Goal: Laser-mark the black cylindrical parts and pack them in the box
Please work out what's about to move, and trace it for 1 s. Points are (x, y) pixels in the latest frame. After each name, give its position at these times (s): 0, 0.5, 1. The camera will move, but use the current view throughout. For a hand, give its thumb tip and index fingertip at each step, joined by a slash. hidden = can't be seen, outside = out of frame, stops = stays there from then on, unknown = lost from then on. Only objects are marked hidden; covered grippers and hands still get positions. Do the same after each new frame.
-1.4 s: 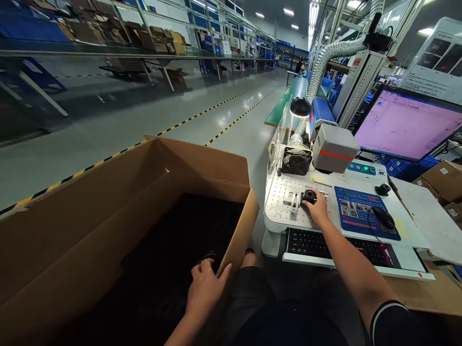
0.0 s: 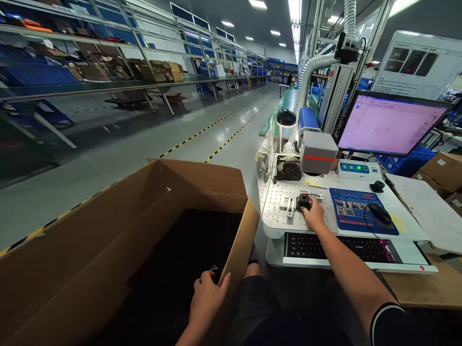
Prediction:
right hand: (304, 207)/(309, 198) (322, 248)/(322, 234) (322, 259)/(320, 243)

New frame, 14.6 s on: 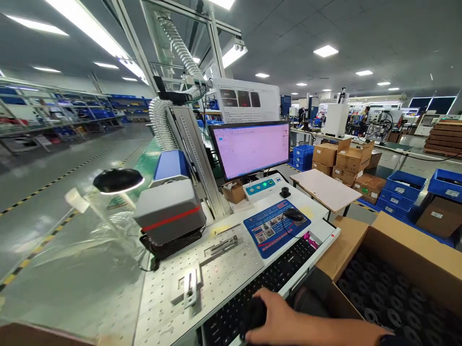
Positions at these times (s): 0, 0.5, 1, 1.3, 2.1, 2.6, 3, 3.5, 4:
black cylindrical part: (253, 314) (255, 272) (235, 270) (218, 272) (209, 271) stops
right hand: (247, 345)/(249, 311) (250, 287)/(255, 262) (236, 279)/(238, 260) (221, 280)/(219, 260) (211, 279)/(219, 254) (214, 279)/(220, 261) (215, 277)/(223, 258) (214, 278)/(222, 259) (262, 314)/(253, 308)

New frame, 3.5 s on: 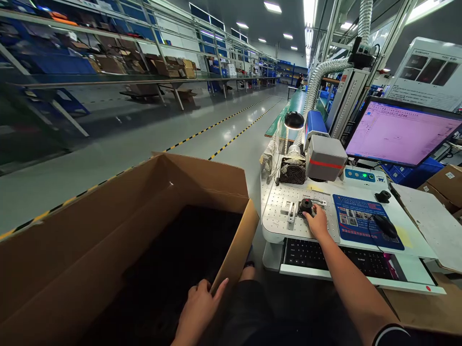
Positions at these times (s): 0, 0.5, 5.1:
left hand: (226, 277)/(213, 288) (230, 278)/(216, 287) (243, 304)/(251, 300)
right hand: (306, 212)/(312, 204) (330, 265)/(324, 255) (350, 341)/(351, 305)

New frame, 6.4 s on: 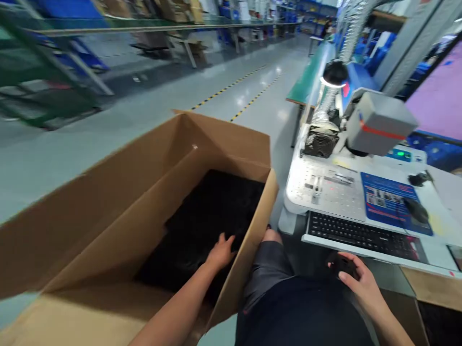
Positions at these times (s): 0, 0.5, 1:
black cylindrical part: (344, 266) (342, 188) (332, 179)
left hand: (236, 252)/(236, 238) (235, 244)/(235, 235) (229, 240)/(232, 235)
right hand: (342, 272)/(341, 255) (338, 193)/(344, 182) (330, 184)/(335, 172)

